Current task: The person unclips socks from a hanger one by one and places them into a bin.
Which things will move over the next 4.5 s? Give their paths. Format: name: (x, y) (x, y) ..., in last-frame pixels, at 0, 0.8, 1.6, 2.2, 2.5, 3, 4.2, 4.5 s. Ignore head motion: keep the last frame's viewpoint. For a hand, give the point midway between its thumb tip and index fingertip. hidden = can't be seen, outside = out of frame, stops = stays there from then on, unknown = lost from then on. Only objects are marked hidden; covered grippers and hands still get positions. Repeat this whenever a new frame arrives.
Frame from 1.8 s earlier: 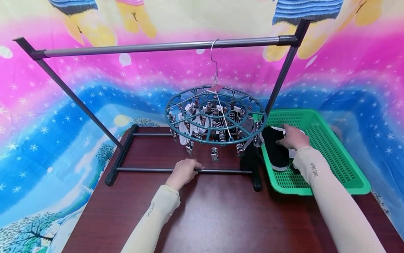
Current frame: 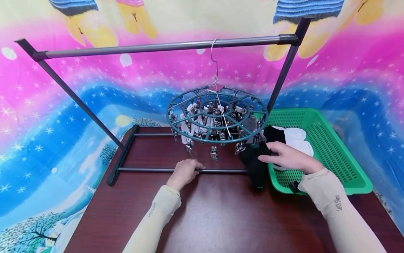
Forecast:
black sock: (256, 164) (276, 163) (277, 164) (277, 165) (276, 166) (276, 166) (281, 159) (289, 152)
left hand: (203, 170) (204, 171) (217, 171) (258, 145) (262, 137) (264, 142) (259, 138) (255, 140)
right hand: (264, 160) (267, 145) (268, 147) (263, 151) (262, 153) (261, 153) (271, 148) (281, 143)

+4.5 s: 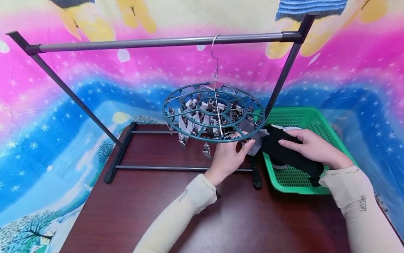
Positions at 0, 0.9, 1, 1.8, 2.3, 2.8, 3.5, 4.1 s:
black sock: (289, 152) (304, 134) (305, 133) (301, 134) (300, 143) stops
left hand: (255, 139) (244, 158) (240, 160) (209, 170) stops
right hand: (281, 142) (301, 123) (302, 121) (301, 124) (303, 127) (305, 132) (304, 135) (302, 136)

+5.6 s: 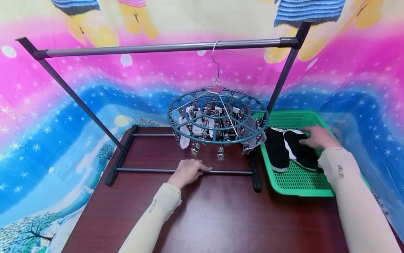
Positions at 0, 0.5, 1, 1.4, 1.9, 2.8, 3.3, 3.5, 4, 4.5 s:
left hand: (208, 171) (209, 172) (171, 144) (169, 122) (181, 132) (180, 130) (197, 143) (193, 139) (183, 130) (190, 139)
right hand: (303, 134) (291, 97) (250, 127) (245, 134) (259, 127) (260, 127) (258, 128) (257, 129) (261, 119) (256, 122)

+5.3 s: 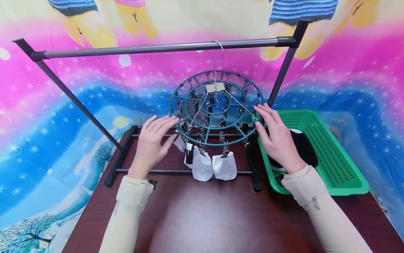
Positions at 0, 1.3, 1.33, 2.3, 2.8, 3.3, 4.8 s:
white sock: (225, 167) (225, 167) (236, 160) (254, 172) (256, 173) (251, 172) (257, 176)
left hand: (179, 127) (194, 139) (195, 139) (238, 159) (247, 149) (249, 148) (247, 152)
right hand: (257, 114) (249, 154) (248, 155) (249, 168) (248, 171) (247, 172) (252, 176)

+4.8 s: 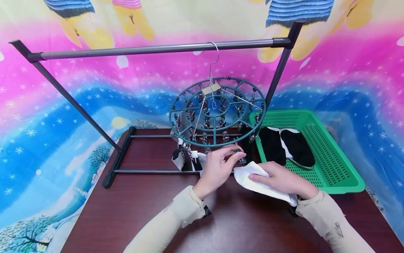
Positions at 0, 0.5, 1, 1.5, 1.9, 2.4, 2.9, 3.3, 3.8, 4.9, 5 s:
white sock: (260, 181) (266, 178) (276, 162) (289, 144) (296, 131) (294, 130) (293, 132) (294, 129) (280, 135) (280, 132) (281, 131)
left hand: (247, 154) (247, 154) (234, 158) (163, 145) (160, 156) (163, 170) stops
right hand: (252, 178) (258, 172) (271, 158) (286, 135) (295, 118) (292, 116) (289, 120) (297, 118) (279, 126) (297, 130) (298, 127)

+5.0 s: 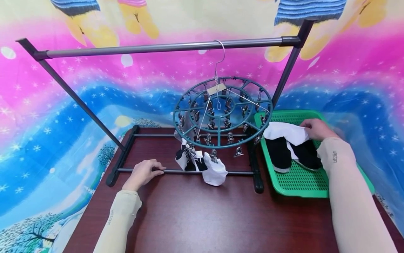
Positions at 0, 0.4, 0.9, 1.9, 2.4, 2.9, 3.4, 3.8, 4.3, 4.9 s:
white sock: (215, 171) (215, 171) (215, 171) (215, 171) (215, 171) (215, 171) (215, 171) (214, 173) (230, 177) (246, 183)
right hand: (305, 128) (309, 123) (287, 132) (286, 136) (288, 115) (263, 149) (227, 172) (220, 178) (230, 173) (240, 168)

